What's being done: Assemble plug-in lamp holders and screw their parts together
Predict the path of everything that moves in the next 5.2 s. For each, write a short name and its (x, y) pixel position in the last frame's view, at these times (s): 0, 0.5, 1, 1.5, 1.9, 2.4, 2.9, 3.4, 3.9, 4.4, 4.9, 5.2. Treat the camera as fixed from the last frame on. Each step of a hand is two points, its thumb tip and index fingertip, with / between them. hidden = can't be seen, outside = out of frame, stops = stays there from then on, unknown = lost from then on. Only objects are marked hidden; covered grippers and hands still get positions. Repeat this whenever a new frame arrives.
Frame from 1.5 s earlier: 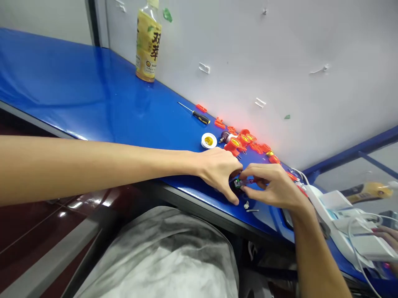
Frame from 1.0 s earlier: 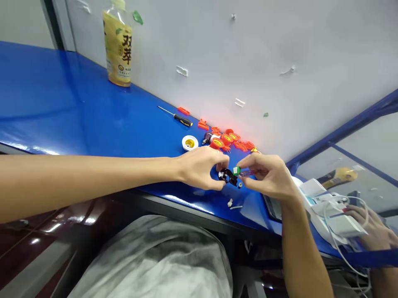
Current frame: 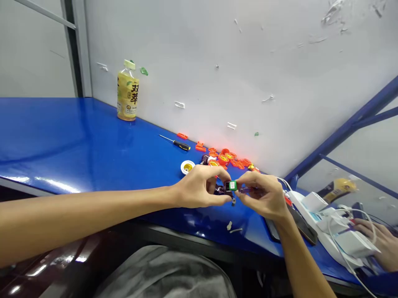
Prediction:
small purple screwdriver: (248, 190) (247, 192) (245, 193) (243, 195) (245, 195) (245, 196) (245, 196) (245, 197) (245, 199) (243, 197) (239, 192) (244, 196)
left hand: (229, 199)/(229, 184) (228, 200)/(229, 185) (227, 201)/(229, 187) (228, 204)/(227, 189) (228, 203)/(227, 188) (228, 203)/(226, 189) (228, 203)/(226, 188) (228, 204)/(227, 189) (228, 205)/(228, 192) (228, 206)/(224, 195) (225, 193)/(219, 188) (228, 193)/(225, 189)
right hand: (238, 192)/(237, 188) (239, 193)/(237, 188) (240, 195)/(235, 190) (236, 198)/(234, 192) (240, 198)/(237, 192) (242, 198)/(239, 193) (242, 198)/(239, 194) (242, 199)/(239, 195) (242, 201)/(239, 197) (236, 200)/(234, 196) (224, 189)/(229, 189) (233, 192)/(230, 190)

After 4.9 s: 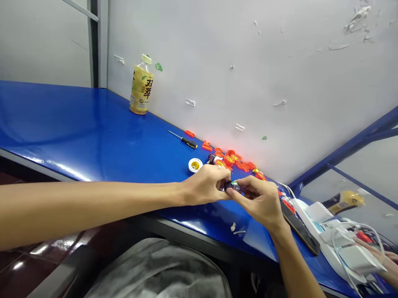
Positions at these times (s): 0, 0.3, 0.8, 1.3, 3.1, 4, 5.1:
black plug housing with green switch: (231, 186) (235, 189) (237, 186) (234, 186) (230, 214) (226, 205) (227, 203)
small purple screwdriver: (248, 194) (252, 198) (257, 197) (250, 200) hidden (254, 215) (250, 215)
left hand: (232, 193)/(227, 188) (236, 194)/(233, 190) (236, 190)/(237, 184) (235, 189)/(237, 183) (219, 197)/(228, 195) (222, 208)/(232, 203) (226, 212)/(231, 201)
right hand: (232, 190)/(236, 190) (241, 193)/(239, 191) (246, 193)/(241, 184) (243, 195)/(241, 185) (335, 266)/(305, 259) (244, 217)/(241, 217) (243, 212)/(238, 214)

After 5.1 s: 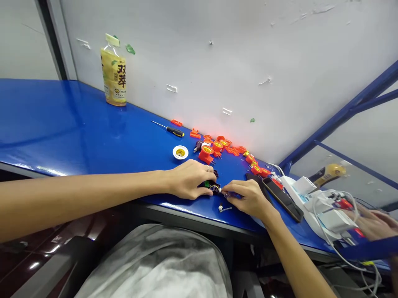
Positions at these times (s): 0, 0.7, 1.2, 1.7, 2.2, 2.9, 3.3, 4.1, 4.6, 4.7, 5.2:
black plug housing with green switch: (212, 186) (212, 184) (217, 175) (217, 175) (217, 176) (210, 185) hidden hidden hidden hidden hidden
small purple screwdriver: (233, 195) (233, 196) (255, 191) (238, 214) (239, 211) (251, 204) (264, 204) (265, 205) (278, 217) stops
metal plug pin: (226, 209) (226, 209) (226, 209) (226, 209) (226, 209) (226, 209) (226, 209) (241, 191) (244, 192) (245, 193) (247, 193)
small white plastic pin sleeve: (221, 208) (221, 208) (221, 208) (221, 208) (221, 207) (232, 199) (244, 197) (247, 196) (250, 195) stops
left hand: (211, 194)/(216, 183) (212, 191)/(215, 182) (214, 180)/(222, 172) (212, 180)/(220, 170) (213, 183)/(219, 172) (209, 190)/(214, 179) (225, 197)/(217, 196) (232, 184)/(233, 191) (241, 188)/(236, 192) (242, 189)/(237, 192) (244, 188)/(239, 193)
right hand: (227, 193)/(222, 194) (227, 193)/(222, 193) (245, 185)/(237, 180) (227, 209)/(223, 207) (225, 206)/(229, 207) (235, 200)/(237, 201) (249, 197)/(247, 198) (253, 194)/(246, 185) (257, 201)/(254, 200) stops

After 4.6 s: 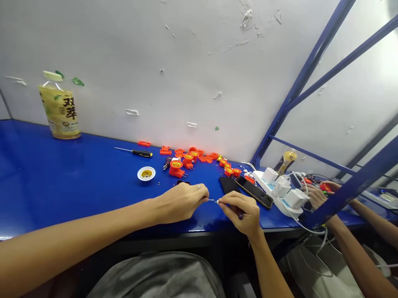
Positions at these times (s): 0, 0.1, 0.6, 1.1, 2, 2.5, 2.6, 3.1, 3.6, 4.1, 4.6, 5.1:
black plug housing with green switch: hidden hidden hidden (176, 196) (176, 196) (176, 196) (176, 196) (176, 196) (176, 196) (183, 198) stops
small purple screwdriver: (239, 214) (239, 215) (239, 216) (239, 218) (235, 226) (233, 217) (228, 207) (203, 183) (206, 192) (204, 200) (201, 202) (200, 203)
metal plug pin: (211, 199) (212, 200) (212, 200) (214, 203) (212, 211) (212, 205) (209, 200) (188, 178) (190, 189) (195, 197) hidden hidden
small white plastic pin sleeve: (218, 201) (217, 202) (218, 201) (218, 203) (214, 211) (214, 205) (211, 200) (190, 178) (192, 189) (193, 196) (191, 200) (191, 202)
left hand: (206, 197)/(205, 201) (207, 198)/(206, 201) (208, 196)/(207, 202) (210, 201)/(210, 206) (209, 211)/(206, 222) (209, 205)/(208, 213) (208, 201)/(207, 206) (189, 178)/(188, 181) (182, 167)/(182, 169) (179, 206)/(182, 195) (178, 207)/(183, 196) (179, 210)/(183, 198)
right hand: (222, 205)/(218, 205) (222, 205)/(219, 204) (221, 205)/(219, 204) (222, 206)/(219, 206) (218, 213)/(218, 209) (217, 206)/(216, 202) (214, 200)/(210, 192) (193, 181)/(191, 183) (196, 190)/(194, 193) (199, 197)/(196, 200) (196, 200)/(195, 202) (196, 201)/(194, 203)

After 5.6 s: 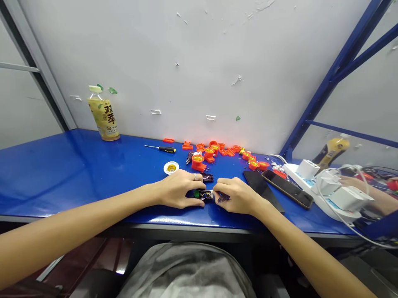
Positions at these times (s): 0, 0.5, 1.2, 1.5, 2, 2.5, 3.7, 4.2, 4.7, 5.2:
small purple screwdriver: (223, 198) (226, 196) (226, 195) (226, 196) (225, 196) (226, 196) (225, 204) (249, 183) (232, 201) (226, 208)
left hand: (203, 205)/(205, 191) (203, 205)/(206, 191) (203, 205)/(206, 192) (204, 206)/(211, 194) (204, 206)/(209, 195) (204, 206)/(212, 198) (204, 207)/(212, 198) (205, 196)/(215, 191) (206, 203)/(212, 192) (204, 207)/(214, 197)
right hand: (218, 194)/(216, 198) (222, 194)/(218, 198) (218, 193)/(218, 198) (218, 195)/(217, 200) (221, 196)/(215, 200) (220, 196)/(215, 199) (227, 196)/(222, 204) (233, 177)/(228, 180) (221, 196)/(219, 198) (221, 202)/(218, 206)

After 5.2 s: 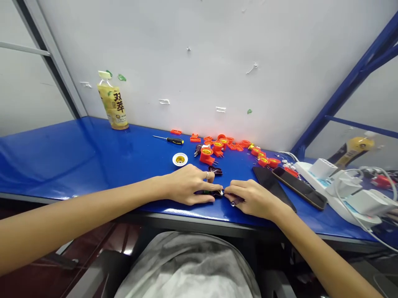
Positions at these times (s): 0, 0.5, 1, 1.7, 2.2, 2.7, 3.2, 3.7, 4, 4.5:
black plug housing with green switch: (215, 194) (215, 194) (215, 196) (216, 196) (217, 197) (215, 197) (214, 194) (217, 186) (215, 180) (215, 175)
small purple screwdriver: (234, 202) (233, 207) (231, 210) (233, 209) (234, 207) (242, 191) (244, 184) (248, 155) hidden hidden
left hand: (212, 200)/(222, 190) (212, 200)/(221, 191) (213, 202)/(221, 192) (214, 204)/(221, 193) (214, 206)/(222, 194) (212, 204)/(221, 193) (213, 201)/(225, 186) (215, 194)/(229, 168) (214, 188)/(225, 162) (214, 183)/(225, 158)
right hand: (230, 195)/(227, 199) (235, 196)/(232, 204) (233, 195)/(230, 203) (234, 197)/(230, 206) (235, 196)/(232, 205) (231, 190)/(229, 194) (233, 182)/(229, 184) (226, 163)/(226, 169) (216, 178)/(219, 184) (214, 170)/(213, 174)

